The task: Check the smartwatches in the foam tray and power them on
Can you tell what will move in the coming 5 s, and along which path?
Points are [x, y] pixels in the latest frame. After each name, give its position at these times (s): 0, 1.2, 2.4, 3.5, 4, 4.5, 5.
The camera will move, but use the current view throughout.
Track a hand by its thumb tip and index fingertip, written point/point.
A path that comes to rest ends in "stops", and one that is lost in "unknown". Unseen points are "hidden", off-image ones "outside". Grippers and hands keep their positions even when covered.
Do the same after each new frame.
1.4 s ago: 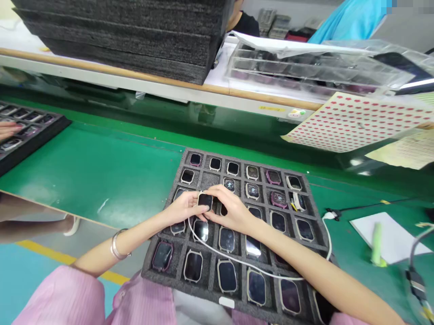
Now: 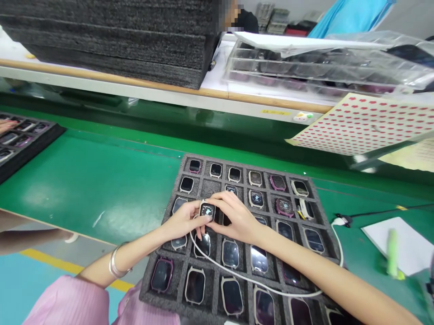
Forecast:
black charging puck with white cable: hidden [185, 220] hidden hidden hidden [194, 209] [200, 225]
gray foam watch tray: [244, 237] [244, 237] [247, 218] stops
silver smartwatch: [207, 211] hidden [211, 178] stops
silver smartwatch: [186, 184] [188, 184] [185, 221] [194, 228] [195, 210] [200, 189] [196, 172]
silver smartwatch: [179, 204] [179, 204] [179, 204] [179, 204] [179, 204] [179, 204] [185, 192]
left hand: [214, 217]/[211, 214] [191, 239]/[195, 226] [190, 225]/[192, 226] [202, 233]/[203, 229] [201, 214]/[200, 214] [204, 218]/[203, 208] [208, 240]/[207, 227]
right hand: [209, 219]/[205, 203] [187, 194]/[189, 183] [215, 298]/[197, 269] [193, 240]/[190, 219] [195, 221]/[191, 205] [197, 196]/[197, 185] [189, 199]/[193, 189]

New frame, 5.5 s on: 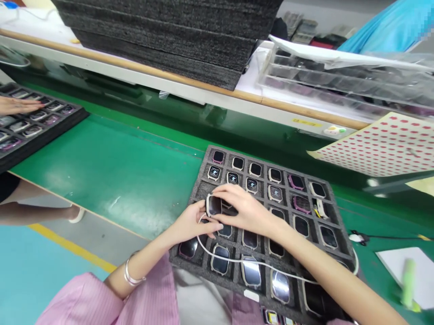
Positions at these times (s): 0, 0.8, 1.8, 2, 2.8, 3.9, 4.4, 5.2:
silver smartwatch: [214, 205] [211, 217] [211, 216] [212, 210] [211, 193] stops
silver smartwatch: [227, 201] [227, 201] [227, 201] [229, 200] [236, 197] [228, 224] stops
left hand: [223, 228]/[220, 209] [219, 219]/[216, 216] [218, 220]/[215, 217] [218, 217]/[215, 212] [236, 230]/[229, 217] [234, 228]/[230, 224] [232, 228]/[227, 223] [232, 231]/[228, 222]
right hand: [217, 213]/[213, 199] [211, 223]/[209, 207] [211, 228]/[208, 207] [213, 219]/[211, 202] [229, 203]/[233, 196] [221, 230]/[221, 213] [222, 231]/[221, 213] [226, 230]/[223, 213]

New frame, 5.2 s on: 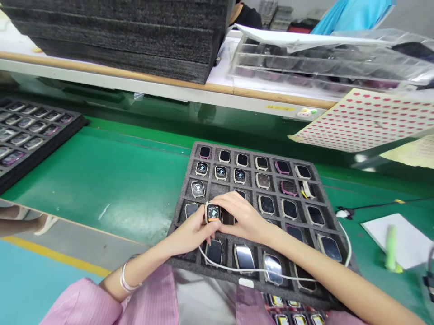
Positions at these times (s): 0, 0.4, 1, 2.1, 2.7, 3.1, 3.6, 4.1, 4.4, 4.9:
black charging puck with white cable: hidden [211, 210] [224, 203] hidden hidden [228, 217] [250, 204] hidden hidden hidden
silver smartwatch: [213, 213] [224, 196] stops
silver smartwatch: [239, 196] [239, 197] [239, 199] [226, 218] [231, 215] [246, 201] stops
silver smartwatch: [267, 205] [267, 205] [267, 205] [267, 205] [267, 205] [267, 205] [276, 199] [247, 206] [248, 212] [256, 210]
left hand: [220, 222]/[218, 214] [224, 223]/[219, 212] [241, 232]/[238, 214] [239, 224]/[233, 217] [238, 228]/[232, 217] [240, 233]/[234, 222] [271, 232]/[261, 219] [260, 214]/[251, 213] [260, 220]/[252, 214] [255, 209]/[249, 222]
right hand: [215, 222]/[211, 206] [231, 198]/[227, 185] [238, 210]/[235, 194] [227, 226]/[224, 210] [234, 221]/[232, 204] [258, 208]/[253, 193] [272, 205]/[267, 194] unknown

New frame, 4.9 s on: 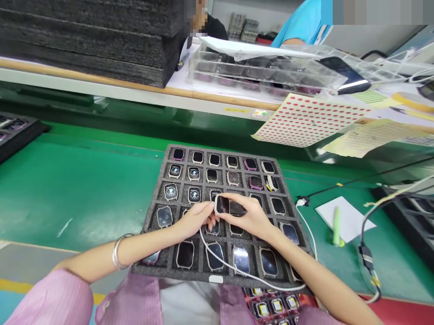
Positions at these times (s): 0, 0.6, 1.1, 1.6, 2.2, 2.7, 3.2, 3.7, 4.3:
black charging puck with white cable: hidden hidden hidden hidden hidden hidden hidden [218, 216] [237, 214]
silver smartwatch: [222, 204] [219, 208] [218, 217] [217, 217] [218, 217] [217, 217] [217, 217] [219, 194] [219, 194]
silver smartwatch: [256, 200] [256, 200] [256, 200] [256, 200] [256, 200] [256, 200] [256, 200] [254, 205] [252, 213]
left hand: [219, 203]/[217, 216] [225, 213]/[222, 218] [227, 222]/[221, 222] [227, 222]/[220, 222] [227, 221]/[219, 221] [227, 221]/[221, 219] [226, 222]/[220, 220] [230, 233]/[225, 219] [250, 239]/[247, 221]
right hand: [222, 211]/[220, 195] [218, 216]/[214, 199] [216, 225]/[214, 209] [215, 227]/[214, 210] [215, 230]/[214, 209] [215, 230]/[214, 209] [215, 230]/[214, 210] [244, 208]/[241, 193] [249, 221]/[250, 205]

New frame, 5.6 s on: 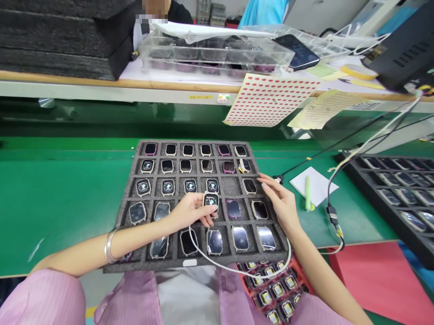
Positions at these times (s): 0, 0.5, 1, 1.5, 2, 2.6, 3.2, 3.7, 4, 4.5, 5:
gray foam watch tray: [199, 197] [183, 191] stops
silver smartwatch: [211, 202] [210, 201] [215, 180] stops
silver smartwatch with yellow tag: [250, 185] [250, 185] [238, 183] [242, 194] [244, 193] [211, 208] [210, 205] [209, 202] [207, 202] [208, 204] [216, 198]
left hand: [220, 206]/[214, 210] [218, 205]/[215, 204] [219, 208]/[217, 200] [217, 213]/[213, 205] [216, 216]/[213, 207] [218, 225]/[216, 208] [218, 227]/[215, 209] [218, 210]/[211, 211] [217, 209]/[211, 210] [218, 211]/[209, 211] [220, 214]/[218, 204]
right hand: [263, 184]/[258, 180] [210, 211]/[206, 192] [229, 189]/[228, 176] [234, 182]/[234, 179] [246, 201]/[239, 191] [213, 205]/[204, 194] [213, 215]/[207, 200] [208, 214]/[209, 199] [206, 214]/[206, 197] [207, 215]/[207, 196] [218, 204]/[218, 189]

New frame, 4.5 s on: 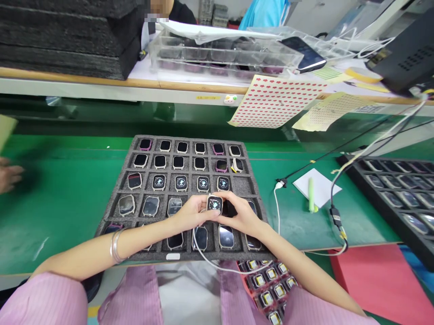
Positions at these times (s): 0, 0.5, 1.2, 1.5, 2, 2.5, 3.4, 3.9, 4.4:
black charging puck with white cable: hidden [212, 202] [212, 238] [209, 217] [197, 207] hidden hidden hidden hidden
silver smartwatch with yellow tag: [214, 205] [223, 199] [235, 178] stops
silver smartwatch: [250, 210] [250, 210] [250, 210] [246, 198] [208, 212] [192, 211] [194, 215] [195, 216] [197, 217]
left hand: [225, 212]/[215, 212] [226, 215]/[223, 206] [202, 254]/[215, 234] [215, 238]/[209, 214] [208, 235]/[206, 212] [204, 214]/[203, 214] [203, 217]/[203, 215] [204, 217]/[202, 216] [205, 219]/[203, 219]
right hand: [213, 216]/[213, 197] [224, 205]/[224, 190] [253, 215]/[246, 201] [246, 202]/[242, 191] [211, 214]/[210, 201] [197, 219]/[189, 204] [198, 228]/[191, 203] [198, 227]/[191, 205] [198, 227]/[192, 206]

